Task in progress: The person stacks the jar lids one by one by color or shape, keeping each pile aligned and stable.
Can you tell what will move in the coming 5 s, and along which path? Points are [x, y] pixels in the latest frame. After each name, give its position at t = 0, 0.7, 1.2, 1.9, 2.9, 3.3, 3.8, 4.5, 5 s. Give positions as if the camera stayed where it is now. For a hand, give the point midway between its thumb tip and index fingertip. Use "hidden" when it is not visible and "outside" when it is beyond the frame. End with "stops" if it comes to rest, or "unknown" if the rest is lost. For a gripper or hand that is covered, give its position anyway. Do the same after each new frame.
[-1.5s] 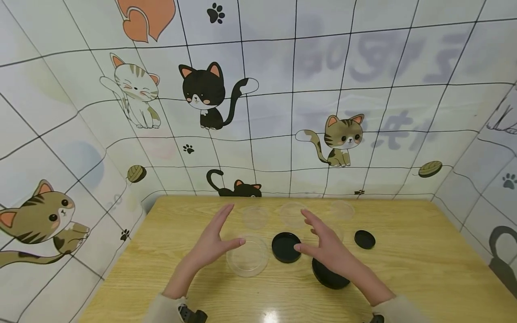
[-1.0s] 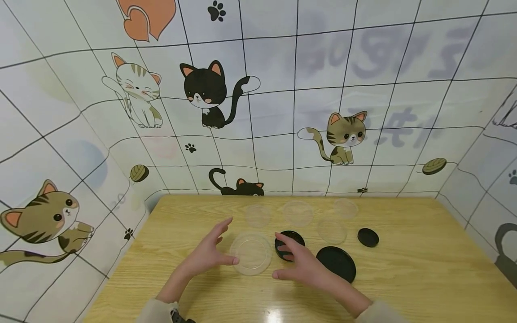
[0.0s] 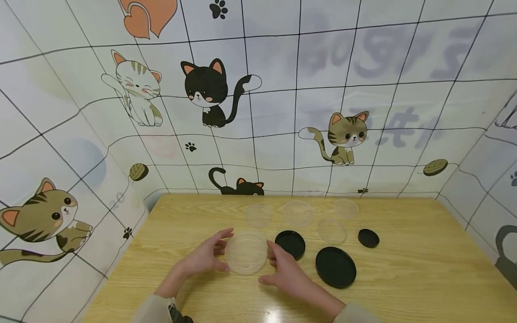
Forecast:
large clear plastic lid: [246, 253] [244, 257] [250, 260] [273, 274] [281, 286] stops
left hand: [235, 249] [234, 255] [238, 258] [261, 273] [268, 282] [262, 259] [277, 217] [287, 212] [288, 213]
right hand: [265, 260] [263, 260] [268, 262] [293, 280] [304, 291] [312, 268] [316, 215] [313, 212] [311, 214]

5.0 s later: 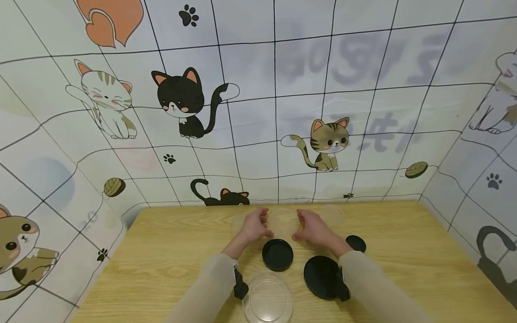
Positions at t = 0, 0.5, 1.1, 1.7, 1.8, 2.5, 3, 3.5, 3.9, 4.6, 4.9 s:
medium-large clear plastic lid: [283, 222] [283, 222] [276, 235] [265, 287] [264, 290] [264, 297] stops
left hand: [274, 223] [275, 223] [268, 236] [253, 290] [253, 294] [253, 304] [253, 304] [253, 298] [258, 275] [282, 245] [288, 235]
right hand: [298, 223] [297, 223] [293, 236] [281, 286] [281, 290] [281, 298] [281, 300] [280, 294] [290, 273] [315, 243] [325, 238]

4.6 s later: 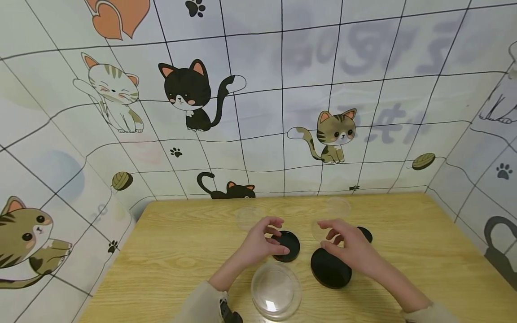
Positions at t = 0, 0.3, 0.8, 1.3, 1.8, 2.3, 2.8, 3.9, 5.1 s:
left hand: [289, 236] [295, 226] [306, 224] [310, 218] [313, 219] [318, 219] [302, 215] [240, 218] [247, 224]
right hand: [322, 234] [332, 229] [340, 226] [343, 224] [340, 222] [340, 220] [325, 215] [272, 217] [266, 222]

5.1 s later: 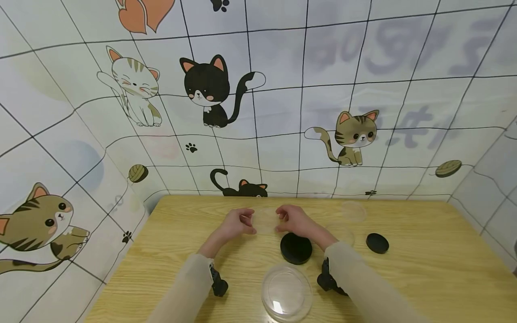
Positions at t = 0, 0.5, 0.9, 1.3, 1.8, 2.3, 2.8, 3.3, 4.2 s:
medium clear plastic lid: [265, 221] [273, 242] [279, 275] [280, 287] stops
left hand: [258, 223] [265, 243] [269, 274] [270, 288] [271, 290] [287, 265] [317, 235] [322, 223] [328, 231]
right hand: [278, 222] [288, 240] [295, 276] [297, 289] [298, 292] [307, 272] [343, 240] [355, 229] [354, 236]

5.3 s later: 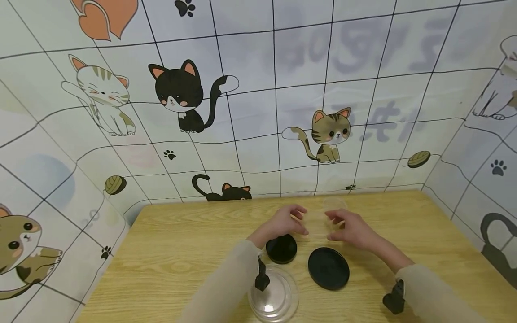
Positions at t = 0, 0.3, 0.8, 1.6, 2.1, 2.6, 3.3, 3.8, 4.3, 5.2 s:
small clear plastic lid: [317, 225] [309, 226] [284, 250] [269, 287] [267, 291] [267, 292] [268, 291] [267, 291] [271, 294] [271, 294]
left hand: [311, 223] [303, 224] [280, 250] [264, 287] [262, 291] [262, 291] [262, 292] [259, 286] [283, 232] [325, 200]
right hand: [329, 225] [322, 227] [299, 252] [282, 285] [279, 290] [278, 291] [279, 292] [280, 289] [311, 240] [350, 202]

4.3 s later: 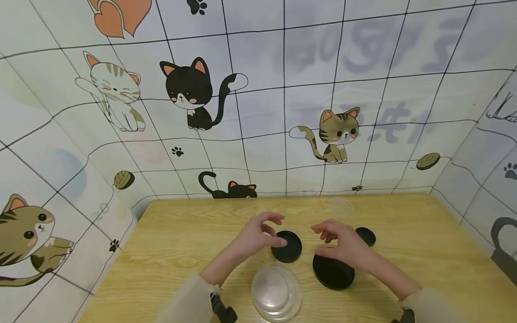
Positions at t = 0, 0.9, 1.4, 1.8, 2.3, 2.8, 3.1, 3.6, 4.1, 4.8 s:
smallest clear plastic lid: [342, 207] [342, 207] [342, 207] [342, 207] [339, 206] [339, 207] [339, 207] [336, 207] [326, 215] [296, 244]
left hand: [289, 231] [331, 200] [326, 205] [331, 207] [334, 209] [335, 211] [336, 210] [331, 209] [320, 216] [289, 247]
right hand: [317, 239] [356, 202] [355, 210] [352, 210] [351, 211] [351, 211] [350, 212] [347, 211] [339, 216] [311, 243]

